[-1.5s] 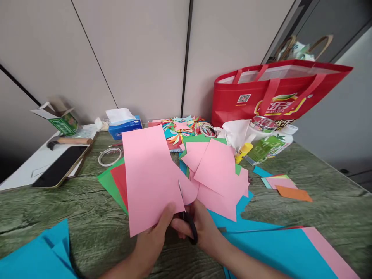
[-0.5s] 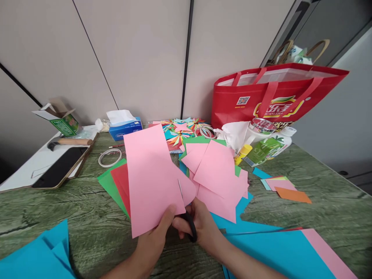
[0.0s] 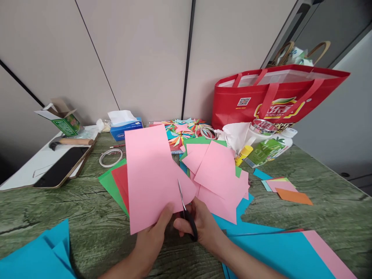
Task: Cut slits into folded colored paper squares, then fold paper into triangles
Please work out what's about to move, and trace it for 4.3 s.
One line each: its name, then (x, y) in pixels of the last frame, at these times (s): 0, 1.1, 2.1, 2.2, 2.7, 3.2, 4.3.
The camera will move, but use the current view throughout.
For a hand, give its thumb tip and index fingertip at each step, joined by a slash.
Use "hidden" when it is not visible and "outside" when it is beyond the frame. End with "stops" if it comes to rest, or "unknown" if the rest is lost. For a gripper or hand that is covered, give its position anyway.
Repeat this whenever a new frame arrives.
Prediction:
black-handled scissors: (186, 212) (216, 184) (222, 178) (224, 177) (185, 218) (184, 218) (187, 215)
pink paper sheet: (155, 177) (157, 177) (170, 165) (168, 163) (142, 140) (147, 142) (157, 148)
right hand: (172, 228)/(175, 204) (204, 180)/(201, 176) (204, 176)/(210, 174) (207, 174)/(212, 171) (175, 243)/(172, 216) (174, 239)/(169, 216) (178, 229)/(174, 212)

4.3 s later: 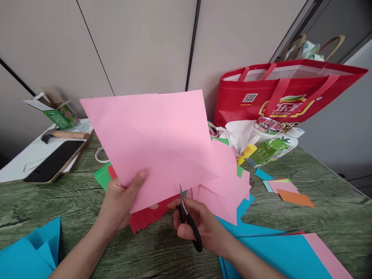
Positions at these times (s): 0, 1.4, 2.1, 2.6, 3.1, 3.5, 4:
pink paper sheet: (156, 144) (158, 146) (163, 149) (162, 149) (161, 149) (169, 154) (168, 155)
left hand: (153, 175)/(150, 173) (152, 174)/(150, 176) (152, 177)/(153, 182) (152, 177)/(152, 181) (152, 176)/(152, 180) (159, 180)/(159, 191) (157, 181)/(158, 192)
right hand: (177, 234)/(172, 214) (175, 229)/(175, 216) (174, 232)/(176, 216) (175, 227)/(173, 212) (173, 226)/(175, 214) (174, 227)/(177, 213) (174, 226)/(181, 217)

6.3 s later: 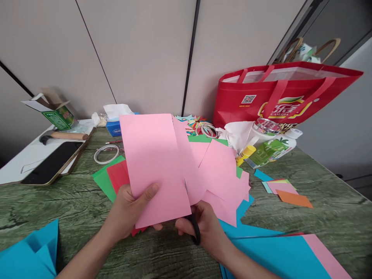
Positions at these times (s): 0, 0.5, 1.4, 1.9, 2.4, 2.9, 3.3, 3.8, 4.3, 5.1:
black-handled scissors: (192, 219) (191, 215) (222, 185) (226, 182) (212, 198) (187, 215) (190, 214) (192, 216) stops
pink paper sheet: (163, 168) (160, 168) (143, 174) (168, 172) (158, 163) (157, 157) (165, 166) (170, 170) (169, 169) (173, 176)
left hand: (164, 186)/(164, 196) (161, 184)/(162, 189) (144, 186)/(145, 180) (147, 178)/(149, 179) (143, 173)/(141, 174) (142, 171)/(140, 173) (150, 179)/(148, 182) (152, 184)/(152, 185) (153, 184)/(153, 186) (156, 186)/(156, 191)
right hand: (172, 223)/(177, 216) (173, 226)/(177, 202) (209, 182)/(210, 177) (206, 180)/(215, 172) (198, 195)/(200, 176) (180, 233)/(170, 191) (177, 230)/(168, 203) (175, 235)/(171, 206) (174, 237)/(173, 209) (172, 234)/(173, 204)

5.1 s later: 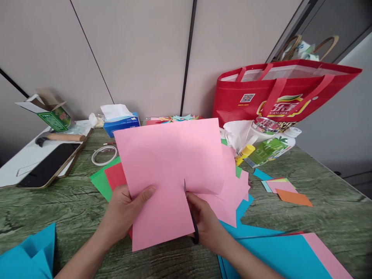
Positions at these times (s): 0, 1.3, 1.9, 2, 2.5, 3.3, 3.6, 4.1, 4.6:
black-handled scissors: (192, 218) (192, 217) (192, 218) (192, 218) (193, 218) (189, 210) (191, 217) (192, 212) (192, 212)
pink paper sheet: (171, 177) (166, 186) (167, 188) (167, 188) (166, 189) (161, 194) (165, 196) stops
right hand: (171, 237)/(172, 206) (170, 232)/(170, 208) (169, 231)/(169, 205) (169, 232)/(169, 205) (170, 230)/(171, 208) (168, 229)/(168, 207) (169, 231)/(170, 199) (171, 225)/(172, 205) (172, 223)/(173, 208)

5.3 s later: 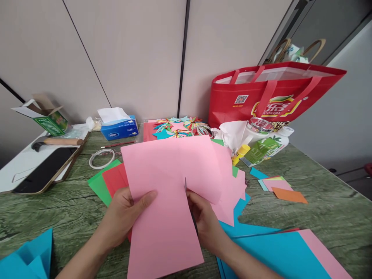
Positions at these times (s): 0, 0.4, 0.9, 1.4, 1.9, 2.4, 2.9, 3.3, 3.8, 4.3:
left hand: (159, 194)/(159, 199) (158, 195)/(159, 200) (158, 194)/(160, 199) (160, 197)/(162, 201) (160, 196)/(162, 203) (159, 197)/(161, 204) stops
right hand: (170, 225)/(173, 204) (170, 222)/(174, 207) (171, 221)/(175, 208) (170, 222)/(174, 199) (171, 220)/(173, 198) (170, 224)/(174, 201) (172, 218)/(174, 206) (173, 216)/(174, 204) (172, 219)/(172, 199) (173, 215)/(173, 199)

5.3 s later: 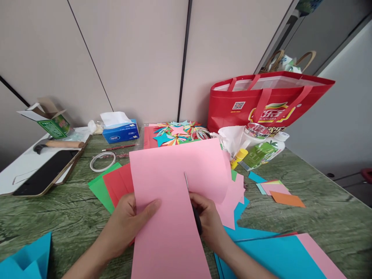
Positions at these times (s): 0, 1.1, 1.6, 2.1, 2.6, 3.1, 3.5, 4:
black-handled scissors: (194, 208) (196, 210) (200, 193) (211, 190) (215, 176) (198, 194) (209, 187) (211, 183)
pink paper sheet: hidden (167, 213) (164, 221) (177, 171) (201, 168) (219, 168) stops
pink paper half-sheet: hidden (206, 170) (220, 169) (220, 169) (220, 169) hidden hidden hidden
folded red paper sheet: (122, 181) (122, 181) (122, 181) (122, 181) (144, 192) (143, 193) (184, 210) (179, 198)
left hand: (165, 202)/(165, 210) (162, 202)/(165, 211) (161, 198)/(164, 205) (162, 204)/(157, 178) (155, 222)/(162, 191) (149, 200)/(156, 202) (149, 249)/(182, 245) (159, 246)/(180, 236)
right hand: (174, 217)/(173, 203) (175, 214)/(175, 196) (187, 194)/(184, 194) (197, 187)/(200, 178) (215, 182)/(214, 169) (188, 193)/(187, 187) (200, 182)/(192, 182) (206, 180)/(199, 171)

